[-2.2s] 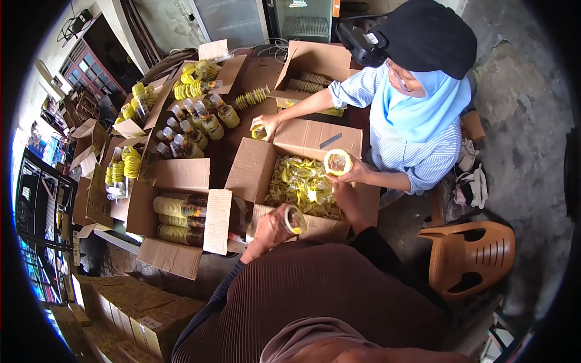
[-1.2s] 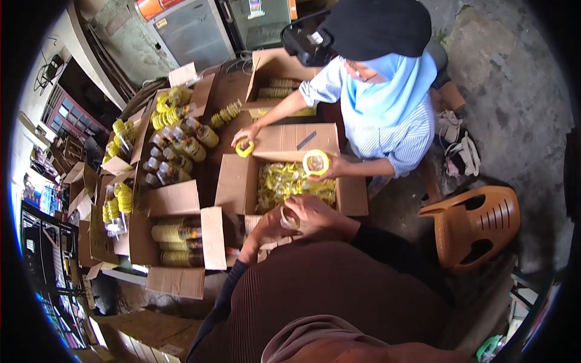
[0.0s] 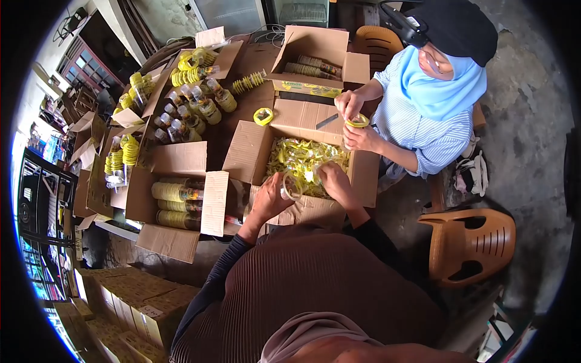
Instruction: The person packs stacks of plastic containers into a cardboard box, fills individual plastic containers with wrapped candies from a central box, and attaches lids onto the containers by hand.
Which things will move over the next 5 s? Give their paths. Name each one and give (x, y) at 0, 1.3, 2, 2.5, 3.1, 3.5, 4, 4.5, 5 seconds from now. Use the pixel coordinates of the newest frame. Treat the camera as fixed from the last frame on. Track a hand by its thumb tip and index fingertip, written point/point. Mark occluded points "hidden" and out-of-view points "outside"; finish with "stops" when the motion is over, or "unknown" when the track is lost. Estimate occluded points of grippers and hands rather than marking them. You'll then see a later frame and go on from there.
clear plastic cup with yellow rim: (289, 187) (297, 189) (286, 181) (285, 186) (290, 206) (295, 206) (325, 214) (406, 294) (387, 285)
left hand: (294, 198)/(280, 169) (300, 198)/(289, 186) (289, 190)/(274, 166) (291, 190)/(284, 173) (291, 220)/(288, 192) (296, 222)/(293, 188) (310, 225)/(310, 192) (298, 208)/(297, 189) (298, 209)/(296, 189)
right hand: (323, 173)/(321, 168) (299, 179)/(300, 178) (325, 174)/(322, 164) (306, 186)/(303, 172) (311, 202)/(304, 195) (316, 203)/(313, 192) (330, 219)/(335, 198) (406, 288)/(409, 292) (387, 286)/(391, 292)

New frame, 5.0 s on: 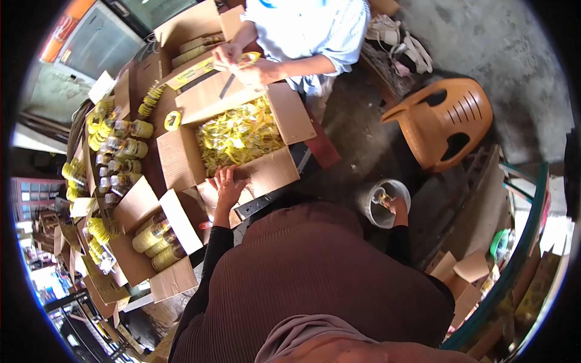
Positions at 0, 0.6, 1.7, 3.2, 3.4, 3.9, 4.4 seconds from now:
clear plastic cup with yellow rim: (383, 198) (290, 144) (229, 160) (215, 169) (220, 169) (226, 174) (202, 179)
small metal blade: hidden hidden hidden (310, 167) (312, 167) (318, 168) (288, 153)
left hand: (248, 179)/(235, 163) (245, 174)/(234, 164) (238, 172)/(219, 150) (230, 172)/(213, 156) (235, 172)/(219, 157) (240, 178)/(216, 159) (218, 178)/(190, 166)
right hand: (383, 199)/(391, 203) (299, 144)/(300, 143) (255, 153)/(249, 142) (313, 161)/(319, 160) (315, 167)/(322, 165) (318, 169)/(323, 170) (299, 157)/(301, 154)

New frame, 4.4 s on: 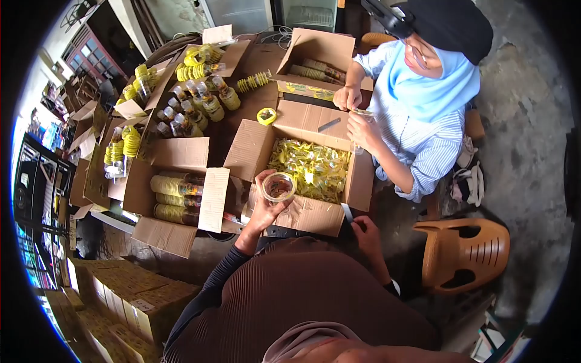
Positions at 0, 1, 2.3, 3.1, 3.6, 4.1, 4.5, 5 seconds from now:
clear plastic cup with yellow rim: (278, 188) (267, 177) (277, 178) (276, 175) (279, 178) (281, 181) (285, 179) (281, 187)
left hand: (292, 197)/(274, 170) (281, 179)/(259, 166) (288, 185)/(271, 162) (287, 183)/(274, 158) (283, 178)/(281, 159) (282, 180)/(284, 161) (292, 189)/(280, 164) (286, 198)/(276, 176)
right hand: (353, 221)/(355, 219) (294, 181)/(297, 183) (302, 176)/(305, 177) (308, 176)/(311, 174) (304, 176)/(309, 178) (310, 176)/(312, 176) (317, 184)/(318, 180) (314, 193)/(316, 192)

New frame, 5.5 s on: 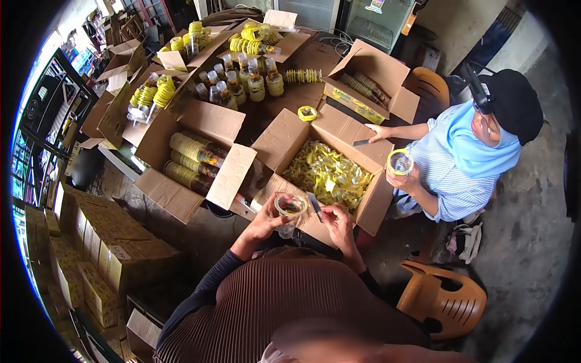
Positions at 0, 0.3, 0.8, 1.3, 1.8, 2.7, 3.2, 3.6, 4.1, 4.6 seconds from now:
clear plastic cup with yellow rim: (290, 208) (275, 206) (282, 201) (238, 162) (201, 147) (221, 145) stops
small metal blade: (315, 205) (314, 209) (319, 214) (322, 215) (325, 214) (322, 219) (313, 213) (311, 224) (329, 247) (361, 238)
left hand: (292, 215)/(291, 195) (282, 212)/(274, 187) (291, 207)/(284, 179) (246, 163)/(231, 141) (207, 145)/(189, 131) (227, 149)/(216, 127) (221, 150)/(219, 121) (279, 120)/(280, 104) (313, 125)/(318, 106) (306, 124)/(314, 106)
right hand: (322, 212)/(322, 209) (321, 216)/(322, 213) (325, 221)/(326, 218) (327, 223)/(328, 219) (330, 221)/(331, 218) (326, 227)/(330, 224) (317, 222)/(321, 220) (314, 235)/(318, 233) (333, 255)/(337, 254) (361, 250)/(364, 247)

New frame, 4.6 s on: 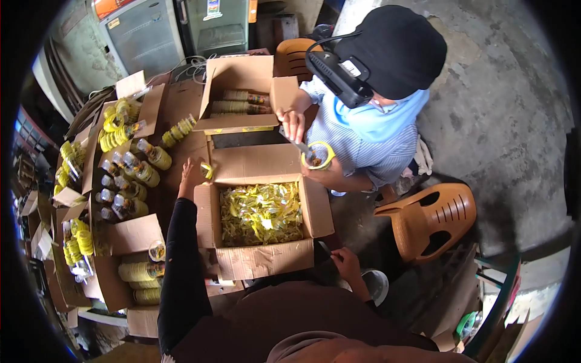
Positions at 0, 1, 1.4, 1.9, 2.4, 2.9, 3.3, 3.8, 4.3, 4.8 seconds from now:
clear plastic cup with yellow rim: (206, 170) (210, 221) (207, 231) (190, 232) (204, 246) (237, 266) (302, 285) (392, 292) (399, 291) (390, 311)
small metal blade: (325, 248) (281, 263) (270, 262) (270, 259) (283, 253) (318, 252) (315, 251) stops
left hand: (208, 182)/(204, 160) (215, 228)/(204, 200) (211, 235)/(204, 212) (198, 232)/(187, 206) (219, 249)/(206, 218) (248, 268)/(240, 242) (300, 285)/(302, 261) (354, 293)/(358, 271) (333, 295)/(334, 282) (323, 301)/(321, 289)
right hand: (332, 256)/(334, 252) (290, 268)/(291, 265) (282, 271)/(283, 268) (279, 266)/(280, 262) (291, 258)/(293, 255) (321, 254)/(323, 252) (309, 282)/(322, 258) (392, 298)/(401, 289) (399, 300)/(405, 291) (390, 310)/(391, 309)

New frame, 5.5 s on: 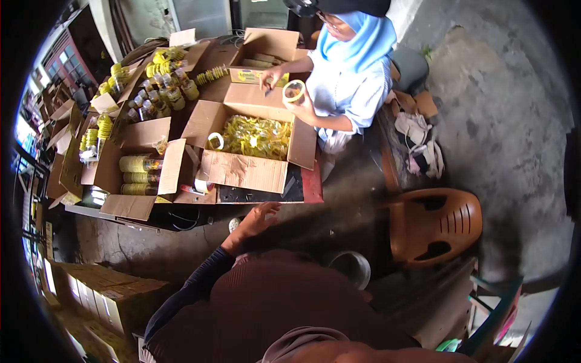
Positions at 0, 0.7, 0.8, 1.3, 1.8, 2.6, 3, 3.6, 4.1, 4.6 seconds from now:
clear plastic cup with yellow rim: hidden hidden hidden (295, 196) (251, 166) (230, 163) (242, 158) (239, 153) (222, 143) (217, 146)
left hand: (277, 218)/(279, 203) (269, 226)/(268, 212) (268, 225)/(267, 210) (276, 215)/(272, 195) (251, 180)/(252, 157) (223, 172)/(239, 157) (236, 167)/(246, 150) (238, 161)/(239, 140) (223, 155)/(217, 125) (218, 161)/(220, 139)
right hand: (351, 294)/(353, 294) (352, 289)/(356, 288) (352, 285)/(356, 283) (307, 213)/(311, 203) (274, 171)/(277, 162) (236, 156)/(239, 152) (249, 148)/(249, 143) (262, 134)/(265, 137) (264, 139)/(266, 136) (221, 140)/(223, 136)

